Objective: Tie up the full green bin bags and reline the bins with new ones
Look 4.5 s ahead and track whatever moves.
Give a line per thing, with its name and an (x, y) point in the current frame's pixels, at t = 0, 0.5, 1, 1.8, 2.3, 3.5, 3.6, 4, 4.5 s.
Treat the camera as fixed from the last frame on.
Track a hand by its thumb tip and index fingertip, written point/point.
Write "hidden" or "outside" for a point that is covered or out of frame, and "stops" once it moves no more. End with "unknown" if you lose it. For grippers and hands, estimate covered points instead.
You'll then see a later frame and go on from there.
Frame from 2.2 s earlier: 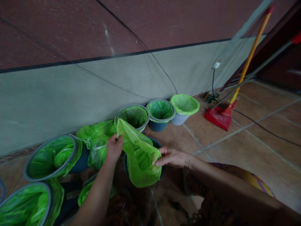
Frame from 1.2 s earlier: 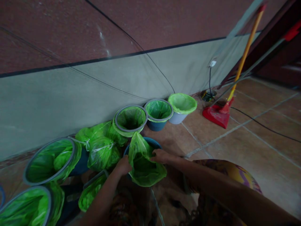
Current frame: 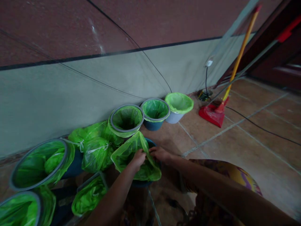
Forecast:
green drawstring bin bag: (134, 160) (133, 159) (133, 158) (135, 162) (136, 157) (142, 163) stops
left hand: (147, 155)/(149, 153) (152, 158)/(151, 153) (147, 154)/(150, 153) (141, 142)/(142, 133) (116, 156)/(109, 157) (133, 144)/(134, 148) (136, 145)/(136, 148) (135, 143)/(136, 137) (137, 144)/(140, 147)
right hand: (151, 157)/(147, 156) (150, 155)/(149, 154) (150, 153)/(147, 153) (143, 155)/(142, 142) (151, 138)/(148, 143) (147, 137)/(142, 144) (142, 144)/(139, 145) (138, 150)/(140, 156) (148, 148)/(147, 145)

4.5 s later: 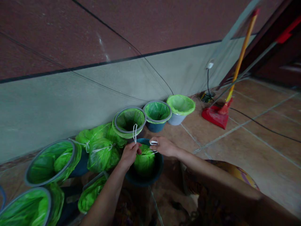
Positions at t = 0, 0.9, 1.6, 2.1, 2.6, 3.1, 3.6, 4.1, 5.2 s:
left hand: (139, 143)/(142, 147) (155, 155)/(157, 162) (148, 149)/(148, 154) (148, 151)/(146, 148) (142, 148)/(148, 146) (147, 148)/(147, 147) (147, 146)/(144, 150) (145, 146)/(145, 148) (146, 145)/(146, 147)
right hand: (150, 148)/(149, 145) (150, 135)/(149, 135) (147, 156)/(148, 159) (147, 153)/(143, 149) (143, 148)/(142, 149) (149, 144)/(146, 146) (144, 146)/(155, 151) (148, 141)/(152, 145) (147, 142)/(153, 144)

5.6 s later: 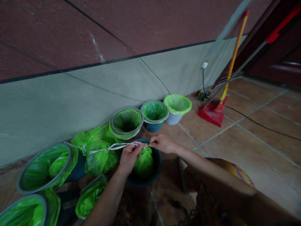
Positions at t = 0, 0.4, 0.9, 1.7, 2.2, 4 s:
left hand: (144, 144)/(144, 147) (149, 154)/(149, 157) (145, 148)/(144, 156) (144, 148)/(143, 148) (143, 149)/(143, 149) (140, 151)/(141, 152)
right hand: (150, 145)/(151, 148) (144, 152)/(145, 151) (143, 151)/(143, 152) (151, 154)/(157, 155) (149, 147)/(148, 148) (144, 170)/(138, 150)

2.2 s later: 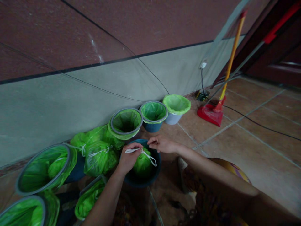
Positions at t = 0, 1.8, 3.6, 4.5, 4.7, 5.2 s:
green drawstring bin bag: (142, 163) (143, 164) (85, 144) stops
green drawstring bin bag: hidden hidden hidden hidden (92, 200) (82, 191)
right hand: (148, 148)/(147, 148) (144, 170)/(137, 151) unknown

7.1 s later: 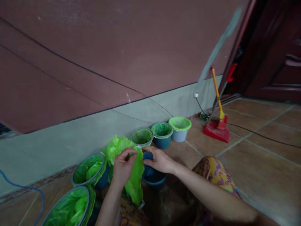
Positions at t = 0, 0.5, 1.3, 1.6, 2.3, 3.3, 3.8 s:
green drawstring bin bag: (134, 175) (161, 184) (147, 142) (161, 157) (170, 175) (163, 162) (154, 161)
left hand: (135, 155)/(136, 154) (128, 164)/(130, 152) (135, 168)/(138, 166) (133, 164)/(134, 157) (114, 155)/(109, 151) (133, 174)/(133, 171) (110, 170)/(112, 167)
right hand: (145, 162)/(141, 153) (172, 145)/(166, 146) (191, 147)/(187, 148) (195, 144)/(189, 142) (223, 121)/(223, 114) (199, 142)/(194, 139) (195, 152)/(191, 154)

